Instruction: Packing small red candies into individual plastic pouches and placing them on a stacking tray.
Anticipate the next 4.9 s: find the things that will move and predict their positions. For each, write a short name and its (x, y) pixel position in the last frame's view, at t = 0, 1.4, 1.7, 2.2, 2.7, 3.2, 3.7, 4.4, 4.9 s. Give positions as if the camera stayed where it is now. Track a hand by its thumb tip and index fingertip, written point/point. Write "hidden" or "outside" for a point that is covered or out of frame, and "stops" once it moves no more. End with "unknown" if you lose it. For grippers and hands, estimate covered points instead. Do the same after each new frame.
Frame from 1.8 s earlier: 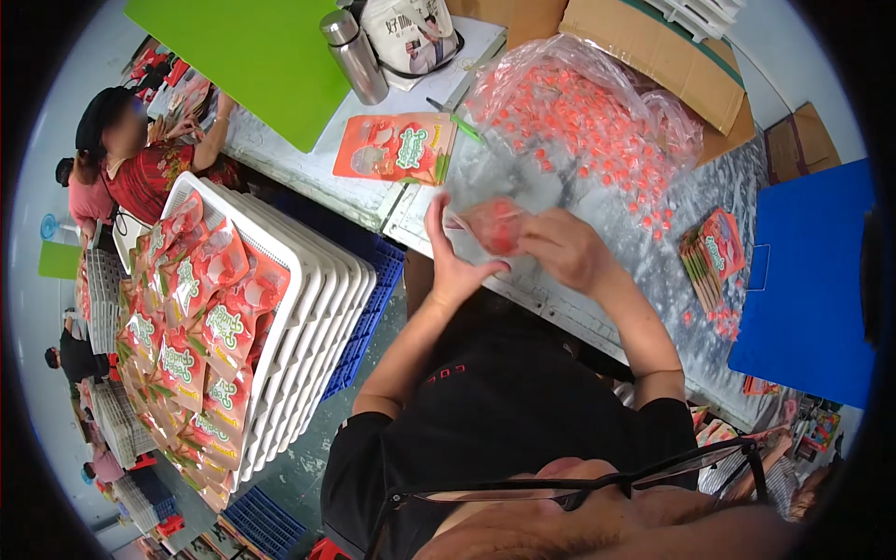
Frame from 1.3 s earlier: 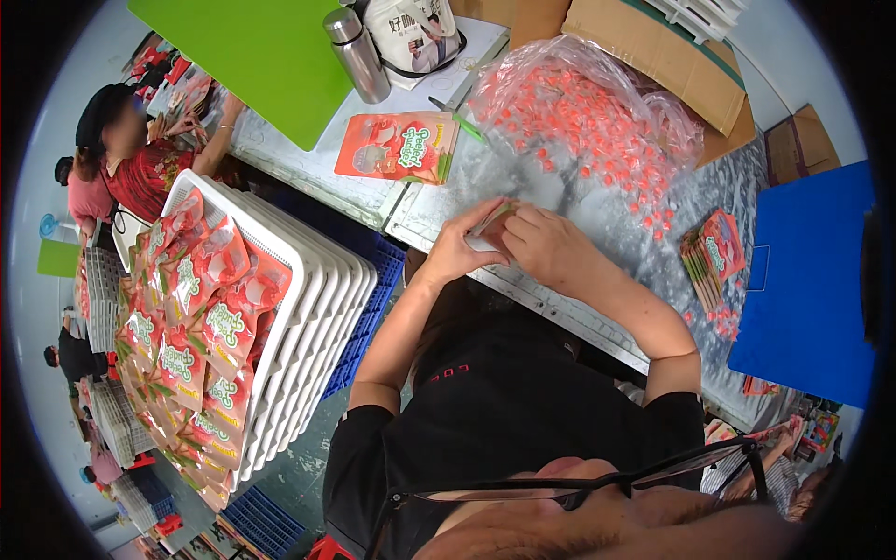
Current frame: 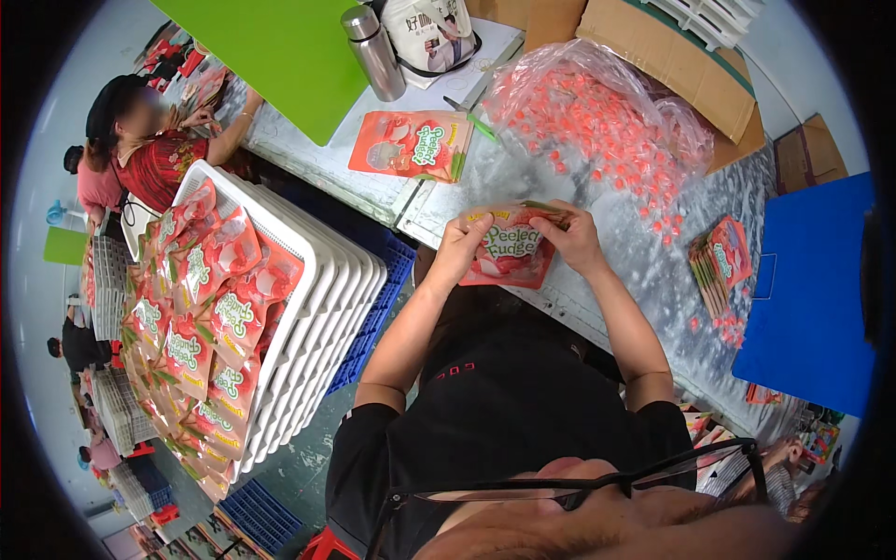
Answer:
red Peeled Fudge pouch: (507, 246) (501, 258) (511, 246) (503, 247) (335, 181) (189, 215) (201, 225) stops
left hand: (491, 218)/(502, 217) (475, 213)/(489, 222) (478, 217)/(479, 234) (474, 205)/(481, 223) (281, 184)/(298, 187) (227, 188)/(205, 179) (263, 144)/(253, 134) (453, 157)/(446, 156) (450, 157)/(445, 158)
right hand: (533, 221)/(528, 215) (525, 221)/(519, 219) (534, 215)/(529, 212) (531, 215)/(525, 211) (546, 181)/(528, 172) (563, 212)/(554, 212) (641, 165)/(650, 162) (570, 342)/(573, 339) (568, 377)/(564, 371)

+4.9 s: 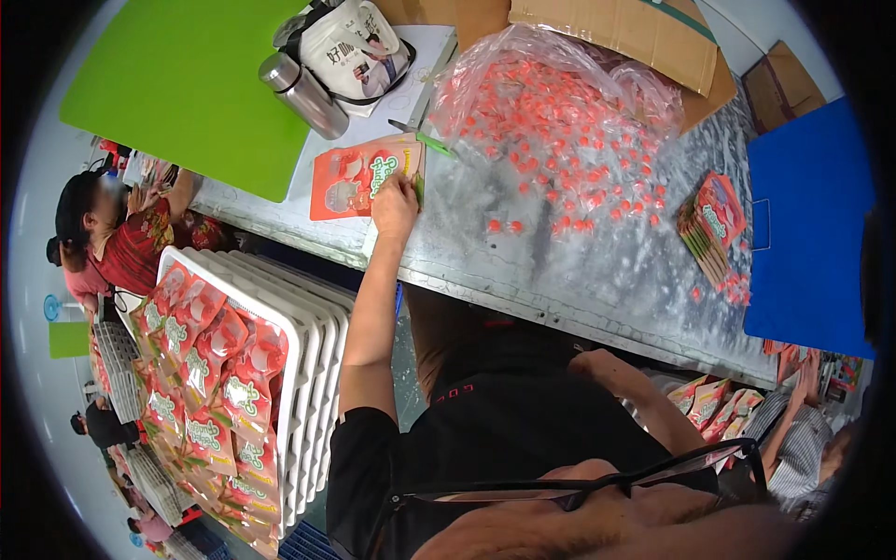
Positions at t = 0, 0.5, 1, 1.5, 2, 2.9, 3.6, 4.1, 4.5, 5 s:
red Peeled Fudge pouch: (367, 178) (369, 177) (382, 172) (400, 221) (430, 254) (438, 300) (431, 309) (433, 305) (434, 301) (456, 281)
handful of small red candies: hidden hidden hidden hidden hidden hidden (510, 218) (510, 218) (510, 229) (518, 235)
left hand: (409, 182)/(404, 184) (412, 181)/(408, 180) (416, 195)/(410, 196) (437, 226)/(435, 230) (470, 252)/(460, 257) (443, 310)/(430, 256) (439, 318)/(423, 266) (436, 312)/(421, 259) (443, 311)/(424, 257) (467, 294)/(457, 237)
right hand: (575, 379)/(570, 374) (587, 401)/(585, 399) (583, 338)/(580, 330) (460, 248)/(450, 234) (449, 288)/(441, 269) (496, 181)/(507, 156) (527, 213)/(528, 182) (522, 226)/(523, 202) (497, 232)/(506, 213) (501, 240)/(502, 229)

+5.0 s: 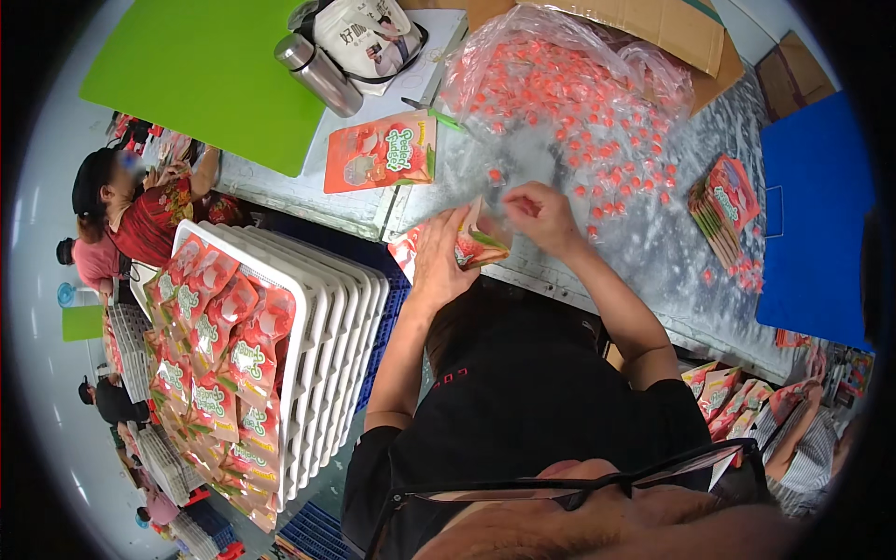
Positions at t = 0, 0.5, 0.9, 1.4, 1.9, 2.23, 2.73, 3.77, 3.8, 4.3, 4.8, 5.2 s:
red Peeled Fudge pouch: (459, 241) (476, 232) (472, 235) (437, 239) (445, 238) (462, 232) (483, 226) (454, 238) (453, 239) (453, 236) (462, 236) (486, 228)
handful of small red candies: (525, 206) (492, 227) hidden hidden hidden hidden hidden hidden hidden hidden hidden hidden
handful of small red candies: hidden hidden hidden hidden hidden hidden hidden (532, 194) (530, 195) (536, 195) (544, 219) (535, 189)
left hand: (475, 264)/(465, 206) (497, 254)/(471, 197) (483, 251)/(442, 199) (458, 254)/(407, 210) (460, 256)/(414, 208) (477, 252)/(451, 197) (497, 250)/(471, 190) (476, 253)/(430, 206) (475, 254)/(429, 207) (474, 253)/(428, 206) (479, 253)/(435, 203) (491, 252)/(469, 195)
right hand: (508, 211)/(509, 200) (494, 220)/(480, 188) (557, 220)/(568, 190) (556, 170)/(537, 155) (492, 218)/(489, 192) (502, 198)/(504, 188) (506, 176)/(493, 176) (541, 187)/(538, 159) (537, 189)/(532, 162) (528, 199)/(522, 167) (528, 229)/(535, 219) (522, 200)/(520, 196)

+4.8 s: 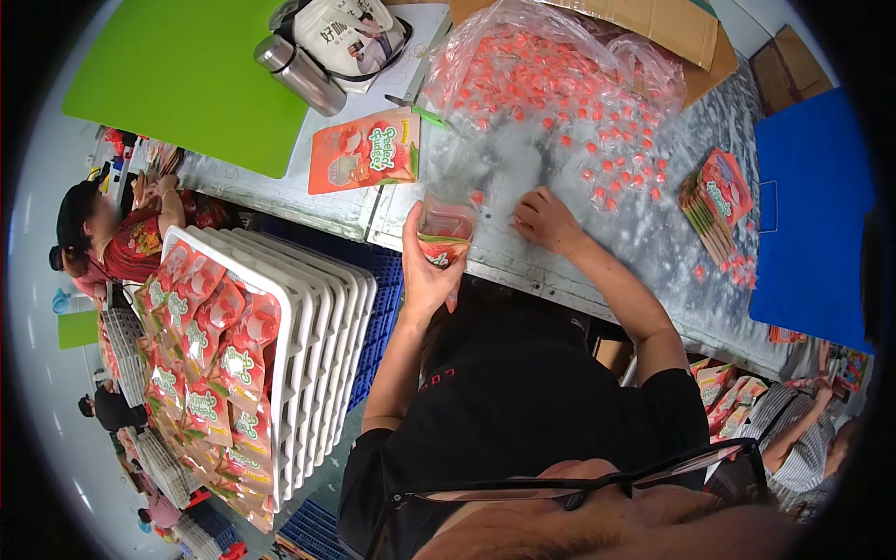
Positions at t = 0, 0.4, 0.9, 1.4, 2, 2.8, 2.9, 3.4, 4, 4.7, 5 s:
red Peeled Fudge pouch: (445, 237) (469, 229) (481, 208) (455, 232) (468, 237) (476, 252) (474, 249) (472, 252) (473, 253) (409, 249) (203, 346)
handful of small red candies: (531, 216) (517, 188) (492, 194) hidden hidden hidden hidden hidden hidden hidden hidden
left hand: (463, 253)/(417, 204) (476, 252)/(450, 195) (498, 232)/(452, 176) (491, 265)/(414, 191) (492, 261)/(479, 206) (460, 242)/(462, 231) (458, 236)/(460, 227) (443, 229)/(456, 228) (448, 228)/(450, 217) (355, 239)/(367, 229) (195, 353)/(177, 366)
right hand: (515, 226)/(521, 216) (504, 199)/(503, 195) (499, 164)/(473, 159) (499, 256)/(490, 243) (505, 258)/(500, 255) (505, 218)/(501, 213) (502, 221)/(499, 215) (487, 222)/(480, 216) (485, 221)/(478, 217) (450, 194)/(435, 185) (474, 180)/(464, 179)

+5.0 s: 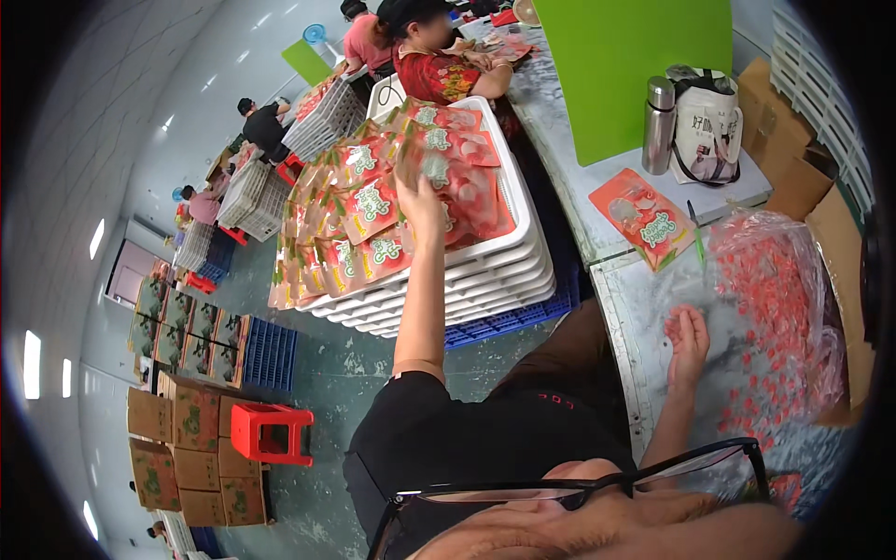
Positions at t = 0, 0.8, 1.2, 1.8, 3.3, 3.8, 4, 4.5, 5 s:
red Peeled Fudge pouch: (445, 179) (441, 196) (464, 191) stops
red Peeled Fudge pouch: (643, 218) (643, 218) (643, 218) (638, 215) (642, 369) (624, 358) (626, 352) (630, 353) (649, 357)
left hand: (427, 174)/(403, 163) (482, 187)/(465, 163) (562, 173)/(553, 155) (660, 253)/(647, 252) (627, 373)/(670, 356) (608, 365)/(655, 338) (611, 364)/(653, 331) (616, 364)/(656, 329) (629, 370)/(674, 341)
right hand: (686, 314)/(681, 306) (670, 326)/(666, 321) (671, 352)/(673, 347) (705, 334)/(722, 318) (699, 386)/(724, 377) (719, 398)/(730, 380) (734, 423)/(740, 402) (668, 395)/(698, 371) (687, 389)/(697, 385)

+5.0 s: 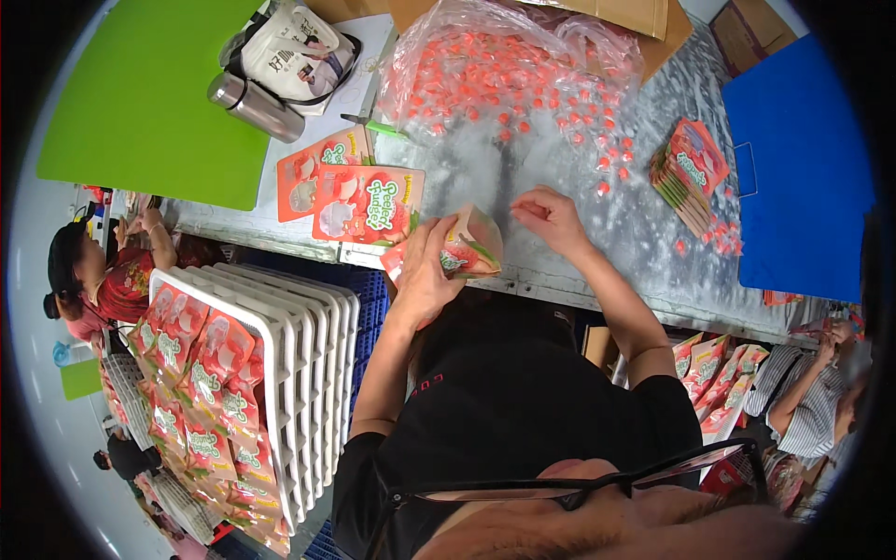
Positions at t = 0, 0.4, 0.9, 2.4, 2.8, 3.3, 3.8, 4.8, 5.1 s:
red Peeled Fudge pouch: (456, 246) (471, 246) (468, 234) (453, 244) (471, 241) (476, 237) (477, 230) (480, 227) (473, 234)
handful of small red candies: (532, 210) (488, 216) hidden hidden hidden hidden hidden hidden hidden
handful of small red candies: hidden hidden hidden (544, 222) (549, 231) (545, 197) (486, 213) hidden hidden
left hand: (457, 276)/(452, 217) (478, 266)/(461, 210) (477, 261)/(444, 205) (462, 270)/(430, 215) (470, 271)/(451, 211) (476, 265)/(468, 208) (487, 257)/(461, 201) (483, 256)/(458, 195) (482, 262)/(449, 203)
right hand: (512, 220)/(514, 206) (483, 209)/(476, 199) (576, 166)/(595, 141) (534, 235)/(530, 198) (530, 236)/(532, 223) (525, 200)/(525, 189) (488, 216)/(479, 195) (526, 135)/(532, 124) (524, 129)/(529, 123)

